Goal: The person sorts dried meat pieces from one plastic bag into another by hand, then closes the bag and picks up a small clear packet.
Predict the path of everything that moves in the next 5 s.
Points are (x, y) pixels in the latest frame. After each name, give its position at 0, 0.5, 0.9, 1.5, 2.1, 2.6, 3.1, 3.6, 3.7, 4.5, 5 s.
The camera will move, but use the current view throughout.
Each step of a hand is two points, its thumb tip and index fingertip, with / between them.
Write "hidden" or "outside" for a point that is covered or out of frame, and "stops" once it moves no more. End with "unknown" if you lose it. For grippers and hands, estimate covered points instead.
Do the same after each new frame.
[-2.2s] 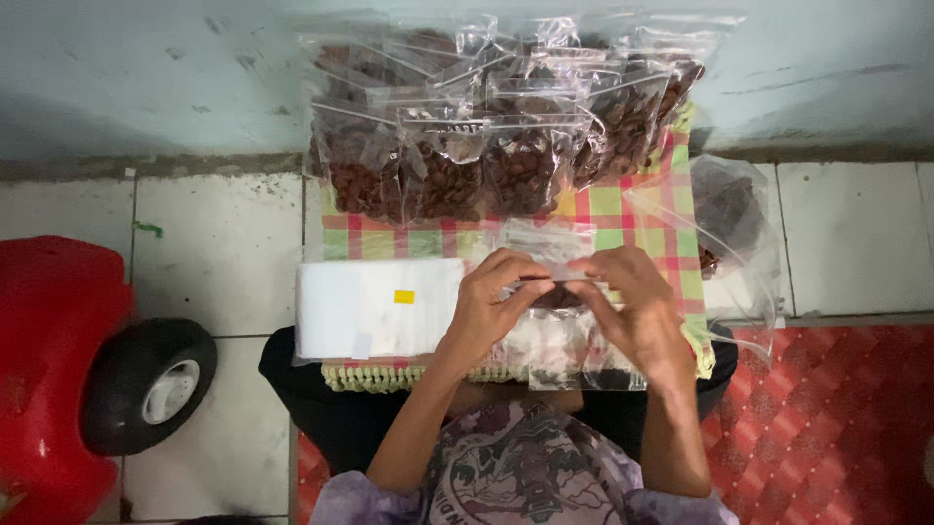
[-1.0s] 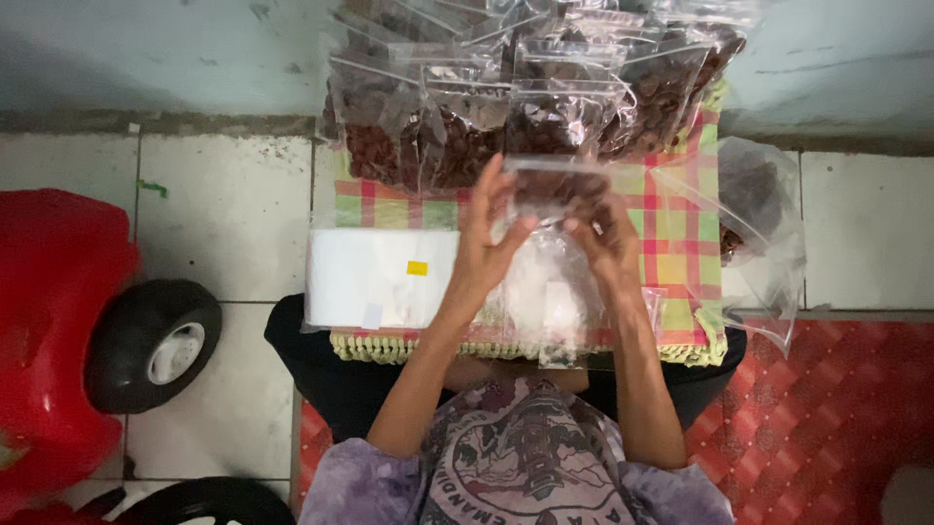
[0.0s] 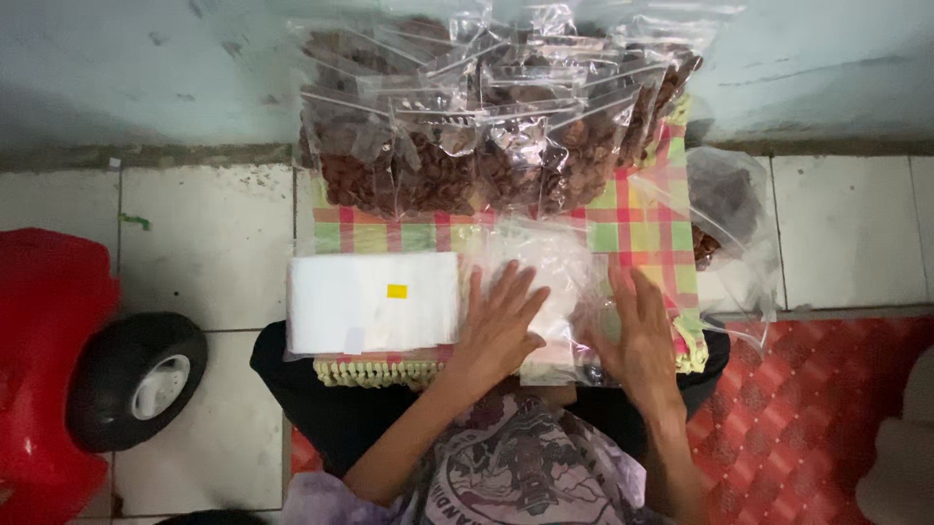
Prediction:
small clear zip bag: (619, 332) (625, 319) (596, 315) (533, 305) (532, 308) (542, 308) (541, 306) (542, 305) (543, 306) (544, 302) (543, 298)
left hand: (546, 342)/(547, 289) (522, 296)/(506, 255) (590, 352)/(583, 302) (522, 295)/(525, 285) (531, 302)/(524, 300) (535, 307)/(539, 298) (536, 308)/(531, 306) (535, 304)/(537, 307) stops
right hand: (584, 329)/(610, 269) (601, 303)/(657, 263) (648, 305)/(633, 258) (539, 310)/(542, 281) (527, 326)/(539, 296) (544, 320)/(553, 293) (536, 325)/(547, 296) (535, 328)/(552, 294) (542, 320)/(554, 292) (536, 326)/(552, 295) (549, 316)/(548, 295)

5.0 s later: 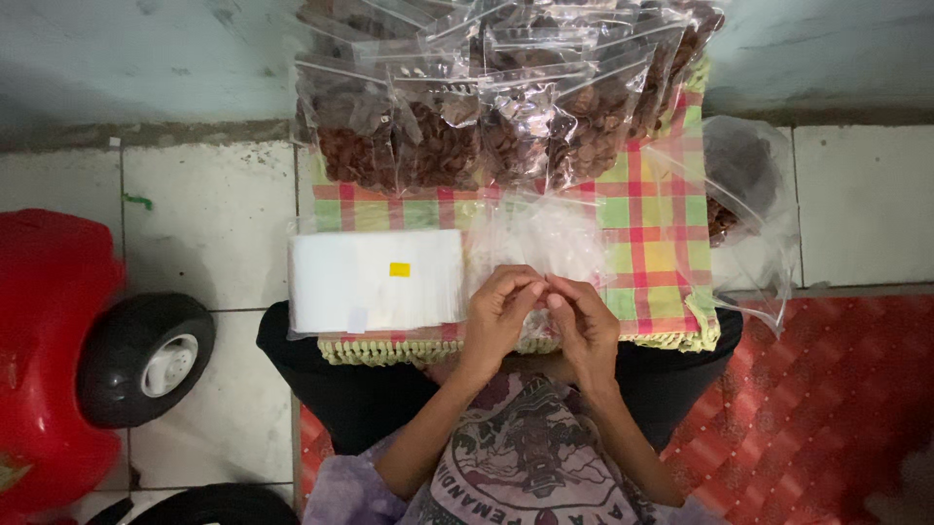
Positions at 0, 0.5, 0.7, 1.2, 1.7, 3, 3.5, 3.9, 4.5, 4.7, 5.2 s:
small clear zip bag: (543, 279) (541, 279) (542, 279) (539, 277) (536, 271) (533, 269) (530, 264) (529, 267) (540, 269) (529, 264) (538, 266)
left hand: (538, 280)/(542, 282) (549, 292)/(539, 286) (546, 289)/(533, 282) (539, 285)/(537, 277) (535, 288)/(537, 267) (527, 289)/(533, 286) (532, 291)/(528, 289) (531, 293)/(520, 243) (527, 306)/(510, 247) (515, 310)/(493, 235) (538, 305)/(506, 247)
right hand: (554, 297)/(553, 276) (558, 295)/(548, 281) (557, 296)/(549, 284) (548, 300)/(545, 289) (544, 301)/(537, 291) (546, 295)/(550, 274) (540, 302)/(543, 284) (542, 304)/(537, 287) (560, 294)/(555, 274) (536, 321)/(557, 295) (504, 368)/(526, 301)

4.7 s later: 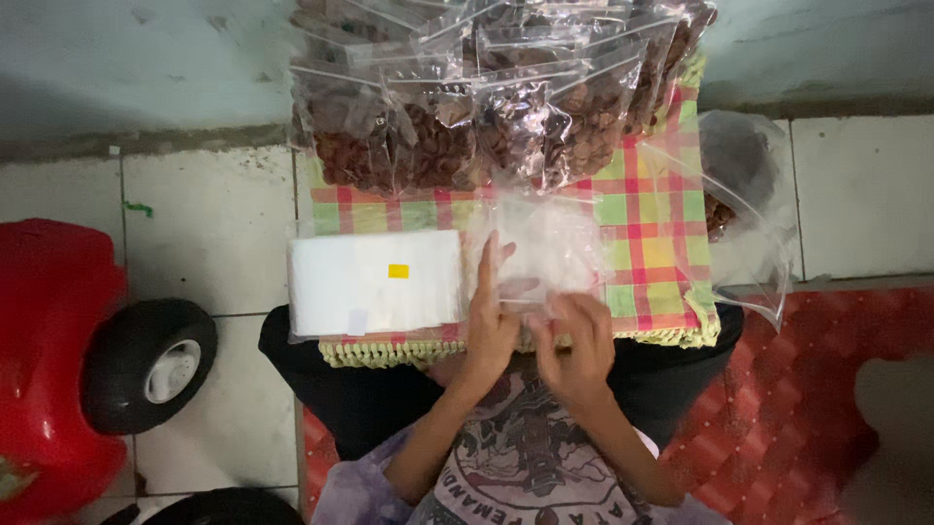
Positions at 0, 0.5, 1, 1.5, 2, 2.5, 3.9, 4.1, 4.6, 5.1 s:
small clear zip bag: (525, 262) (534, 265) (517, 254) (537, 270) (551, 276) (535, 274) (570, 258) (571, 250) stops
large clear plastic supply bag: (746, 201) (746, 201) (746, 201) (746, 201) (746, 201) (746, 201) (746, 201) (746, 201) (773, 232) (731, 229)
left hand: (513, 309)/(489, 234) (534, 304)/(502, 246) (518, 288)/(478, 235) (495, 330)/(487, 273) (521, 319)/(497, 248) (517, 271)/(504, 220) (571, 298)/(588, 212) (570, 279)/(568, 199) (577, 270)/(566, 199) (577, 283)/(550, 196)
right hand: (534, 319)/(553, 293) (502, 366)/(522, 299) (496, 369)/(520, 302) (500, 338)/(529, 264) (534, 329)/(524, 274) (497, 356)/(518, 286) (575, 292)/(567, 282) (623, 252)/(686, 207) (713, 254)/(687, 270) (697, 179)/(711, 160)

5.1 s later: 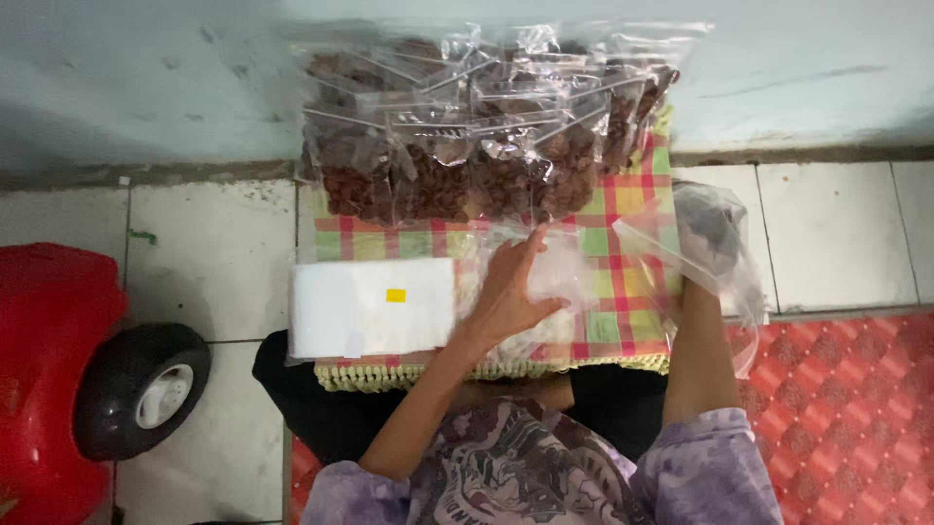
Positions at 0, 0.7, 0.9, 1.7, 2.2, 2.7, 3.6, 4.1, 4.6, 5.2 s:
small clear zip bag: (558, 274) (560, 277) (558, 276) (559, 274) (559, 272) (559, 274) (575, 282) (588, 267) (584, 262) (585, 260)
handful of dried brown meat pieces: hidden hidden (707, 237) (632, 233) (627, 253) (631, 248) (615, 254) (633, 265) stops
left hand: (564, 307)/(539, 226) (563, 309)/(545, 240) (563, 309)/(546, 239) (561, 306)/(547, 240) (558, 305)/(546, 240) (558, 304)/(548, 243) (573, 319)/(576, 252) (577, 295)/(603, 233) (573, 293)/(594, 230) (572, 293)/(592, 232)
right hand: (676, 216)/(688, 199) (700, 215)/(691, 218) (723, 222)/(720, 215) (625, 228)/(636, 210) (625, 264)/(628, 238) (613, 253)/(622, 226) (600, 258)/(605, 226) (620, 269)/(618, 230) (646, 267)/(645, 267) (649, 267)/(644, 251)

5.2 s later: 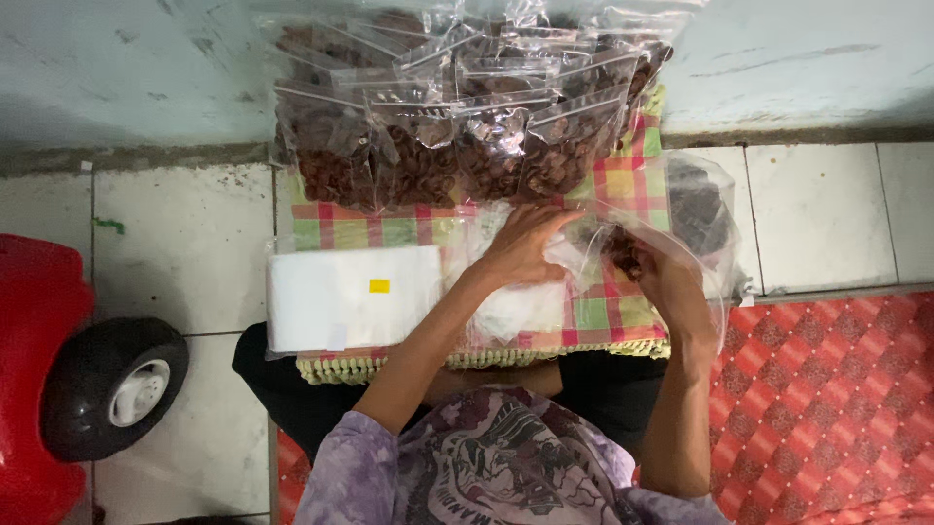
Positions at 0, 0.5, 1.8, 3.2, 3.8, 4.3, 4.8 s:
right hand: (638, 252)/(633, 237) (647, 272)/(648, 257) (623, 263)/(627, 233) (628, 260)/(624, 226) (650, 278)/(638, 245) (631, 260)/(637, 248) (604, 260)/(604, 246)

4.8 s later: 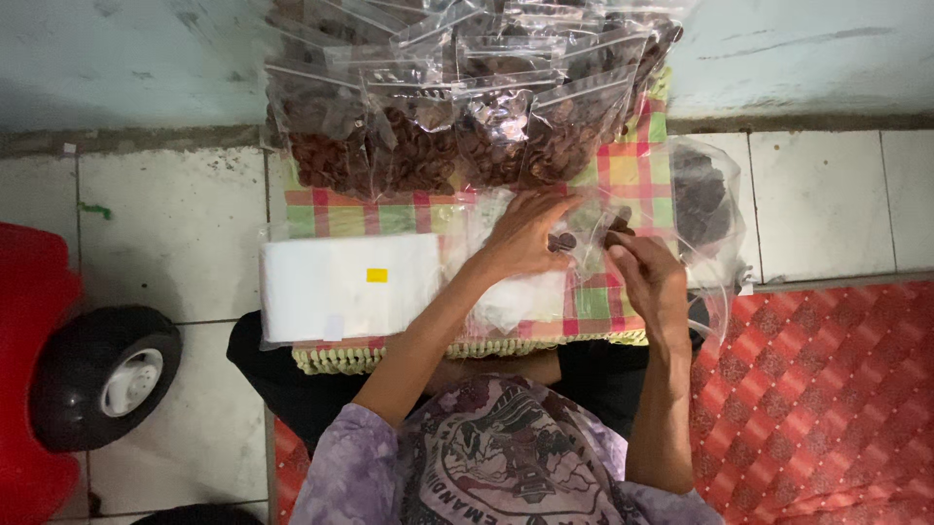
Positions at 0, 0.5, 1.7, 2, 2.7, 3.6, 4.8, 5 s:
right hand: (608, 249)/(608, 234) (624, 254)/(632, 226) (589, 248)/(600, 234) (625, 262)/(602, 247) (637, 249)/(628, 222) (636, 257)/(636, 242) stops

